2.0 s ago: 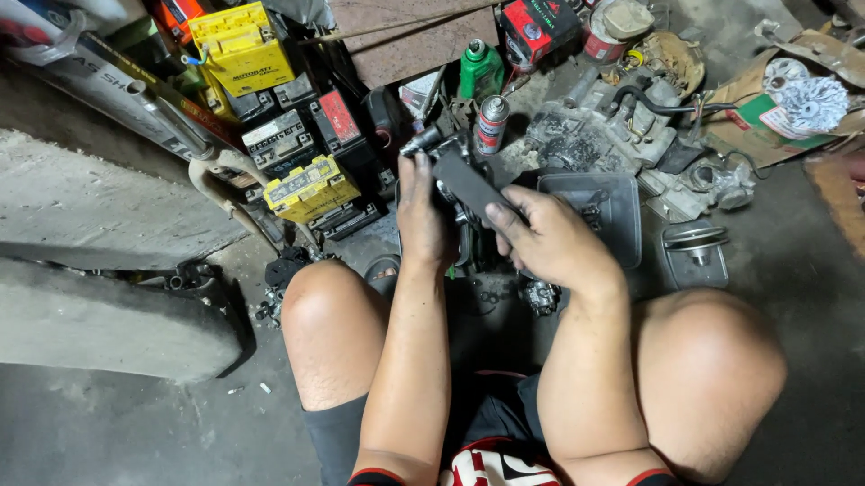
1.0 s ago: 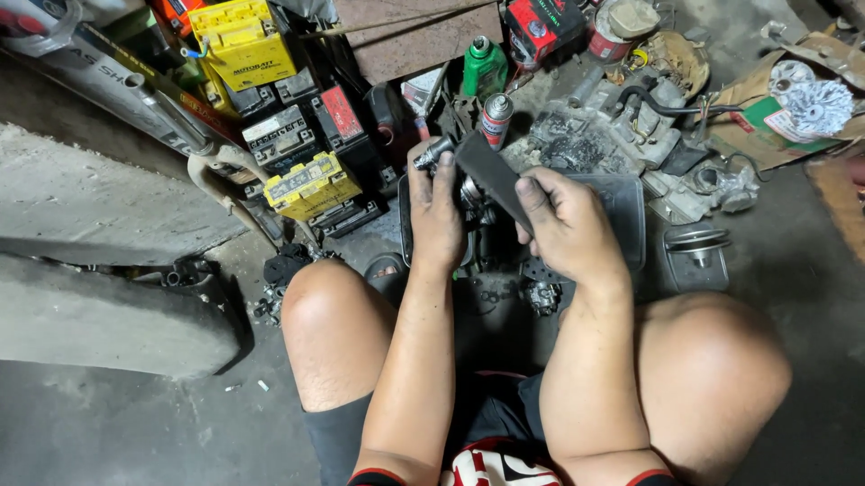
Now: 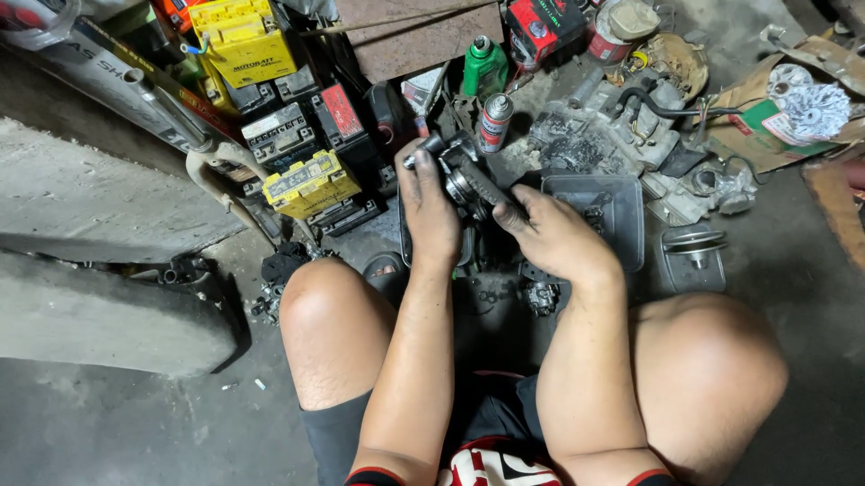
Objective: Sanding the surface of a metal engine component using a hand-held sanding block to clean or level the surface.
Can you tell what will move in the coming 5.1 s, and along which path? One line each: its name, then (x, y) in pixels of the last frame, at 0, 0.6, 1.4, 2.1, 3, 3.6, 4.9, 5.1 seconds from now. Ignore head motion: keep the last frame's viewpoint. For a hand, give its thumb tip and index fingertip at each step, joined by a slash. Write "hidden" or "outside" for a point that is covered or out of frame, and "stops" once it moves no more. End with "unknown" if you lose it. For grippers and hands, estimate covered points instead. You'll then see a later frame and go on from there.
dark gray rectangular sanding block: (489, 190) (485, 187) (485, 188) (478, 180) (512, 190) (511, 183) (487, 165) (479, 178)
forked metal engine component with round bore: (457, 177) (456, 179) (452, 178) (449, 176) (465, 207) (475, 210) (439, 176) (440, 180)
left hand: (420, 157)/(435, 144) (423, 157)/(437, 142) (445, 154)/(424, 141) (413, 153)/(421, 139) (407, 147)/(454, 149) (423, 144)/(471, 154) (395, 150)/(395, 147) (399, 149)/(395, 149)
right hand: (489, 201)/(508, 223) (482, 199)/(497, 226) (487, 196)/(498, 221) (490, 187)/(494, 222) (517, 181)/(518, 193) (511, 178)/(533, 178) (490, 193)/(499, 188) (491, 204)/(489, 178)

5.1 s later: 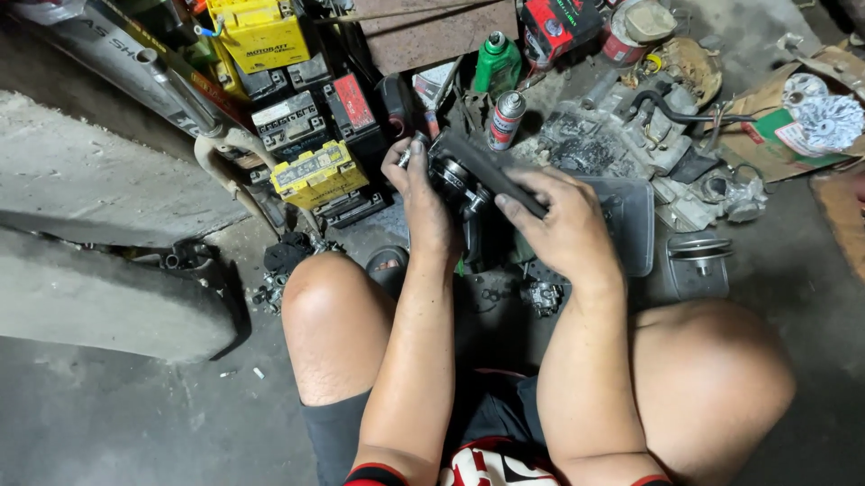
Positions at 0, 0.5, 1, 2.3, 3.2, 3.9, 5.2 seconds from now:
dark gray rectangular sanding block: (492, 175) (496, 176) (491, 170) (489, 170) (494, 180) (498, 183) (543, 143)
forked metal engine component with round bore: (450, 175) (441, 166) (438, 163) (441, 162) (431, 164) (439, 164) (478, 173)
left hand: (411, 142)/(405, 142) (477, 152)/(412, 139) (473, 147)/(414, 134) (470, 146)/(412, 135) (446, 140)/(406, 134) (447, 141)/(418, 136) (462, 165)/(443, 116)
right hand: (503, 203)/(502, 176) (506, 202)/(503, 193) (504, 193)/(497, 192) (505, 196)/(494, 186) (497, 197)/(488, 195) (512, 207)/(504, 209) (498, 201)/(529, 180)

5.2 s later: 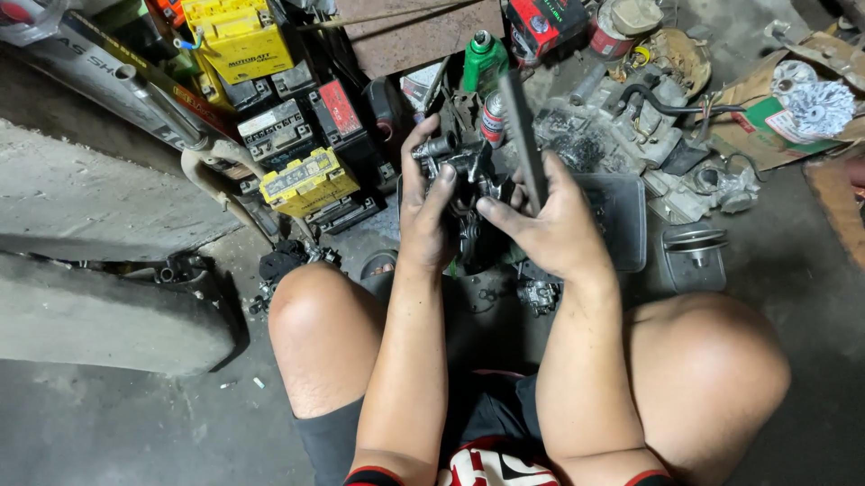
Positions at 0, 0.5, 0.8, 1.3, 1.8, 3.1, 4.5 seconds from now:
dark gray rectangular sanding block: (524, 142) (527, 130) (509, 138) (532, 134) (544, 120) (464, 192) (465, 190)
forked metal engine component with round bore: (461, 174) (462, 176) (463, 175) (466, 175) (458, 181) (430, 179) (430, 176)
left hand: (443, 167)/(423, 119) (424, 150)/(419, 113) (441, 151)/(415, 123) (446, 153)/(432, 130) (407, 151)/(420, 122) (376, 158)/(388, 146) (380, 155)/(394, 150)
right hand: (483, 201)/(513, 179) (505, 169)/(510, 159) (497, 177)/(523, 168) (510, 168)/(531, 163) (527, 158)/(532, 143) (483, 201)/(486, 191) (476, 202)/(485, 184)

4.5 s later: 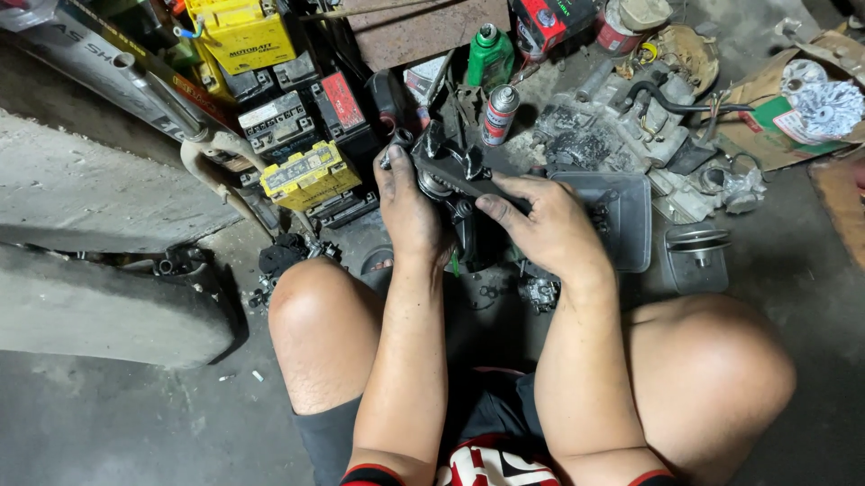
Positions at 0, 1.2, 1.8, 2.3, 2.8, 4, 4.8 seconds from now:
dark gray rectangular sanding block: (472, 186) (476, 195) (482, 194) (486, 199) (479, 194) (472, 189) (475, 189)
forked metal engine component with round bore: (437, 171) (417, 167) (424, 169) (426, 172) (431, 170) (441, 169) (443, 169)
left hand: (386, 150)/(400, 144) (369, 154)/(380, 146) (372, 154)/(385, 137) (377, 154)/(389, 140) (381, 149)/(395, 139) (404, 151)/(407, 144) (404, 155)/(408, 148)
right hand: (483, 199)/(491, 181) (498, 211)/(494, 199) (492, 207)/(494, 189) (494, 217)/(495, 196) (487, 205)/(492, 187) stops

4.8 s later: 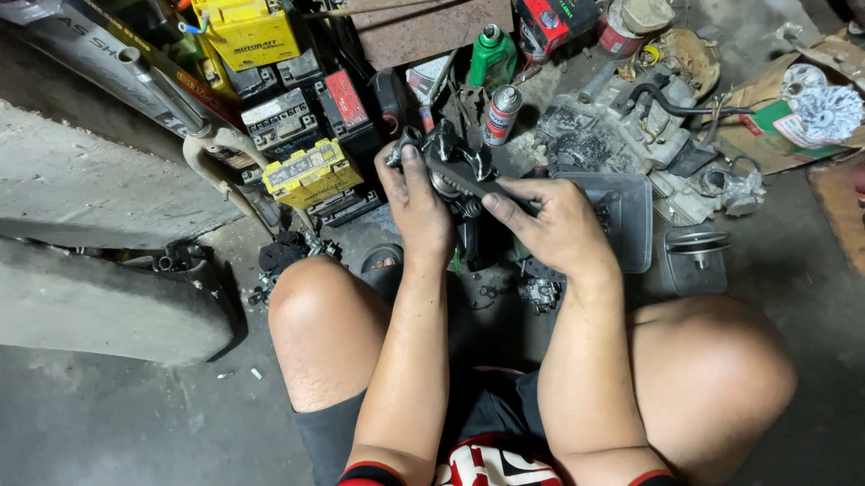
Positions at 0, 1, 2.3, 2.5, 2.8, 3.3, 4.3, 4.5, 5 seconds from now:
dark gray rectangular sanding block: (478, 186) (475, 185) (470, 187) (468, 181) (464, 184) (473, 184) (554, 136) stops
forked metal engine component with round bore: (446, 166) (442, 167) (439, 168) (437, 162) (436, 165) (438, 165) (477, 181) (475, 177) (477, 167)
left hand: (407, 151)/(411, 145) (404, 155)/(405, 146) (395, 154)/(399, 146) (393, 149)/(399, 140) (397, 153)/(398, 144) (396, 152)/(398, 144) (458, 177)/(440, 135) (460, 182)/(443, 137) (485, 172)/(443, 124)
right hand: (493, 204)/(494, 188) (484, 204)/(484, 185) (477, 198)/(475, 188) (472, 194)/(477, 183) (474, 197)/(477, 189) (492, 198)/(484, 185) (508, 169)/(517, 148) (505, 162)/(514, 145) (511, 155)/(521, 138)

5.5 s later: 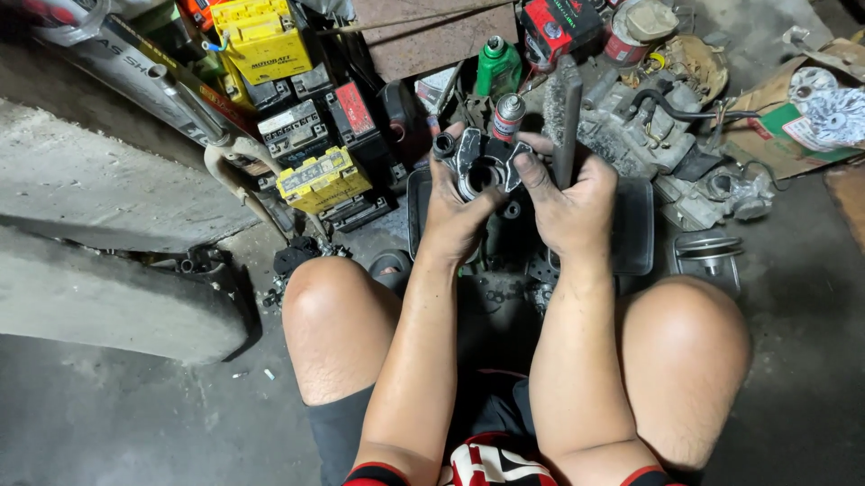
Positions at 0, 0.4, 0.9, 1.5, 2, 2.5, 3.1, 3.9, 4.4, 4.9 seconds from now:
dark gray rectangular sanding block: (564, 128) (588, 120) (588, 115) (544, 110) (487, 160) (481, 178) (477, 187) (470, 173) (464, 187) (468, 187)
forked metal engine component with round bore: (482, 170) (495, 173) (516, 198) (482, 194) (445, 162) (445, 159) (448, 158) (451, 158) (428, 155) (429, 156)
left hand: (502, 192)/(453, 129) (425, 164)/(481, 138) (486, 176)/(507, 169) (460, 163)/(490, 178) (431, 145)/(431, 130) (428, 148)/(429, 132) (439, 142)/(429, 130) (441, 139)/(426, 138) (415, 143)/(404, 137) (423, 142)/(414, 138)
right hand: (515, 157)/(527, 139) (537, 149)/(540, 140) (553, 146)/(548, 140) (513, 146)/(530, 128) (500, 174)/(490, 178) (497, 195)/(485, 191) (490, 188)/(477, 188) (481, 182)/(476, 184) (480, 196)/(470, 196) (485, 204)/(477, 201)

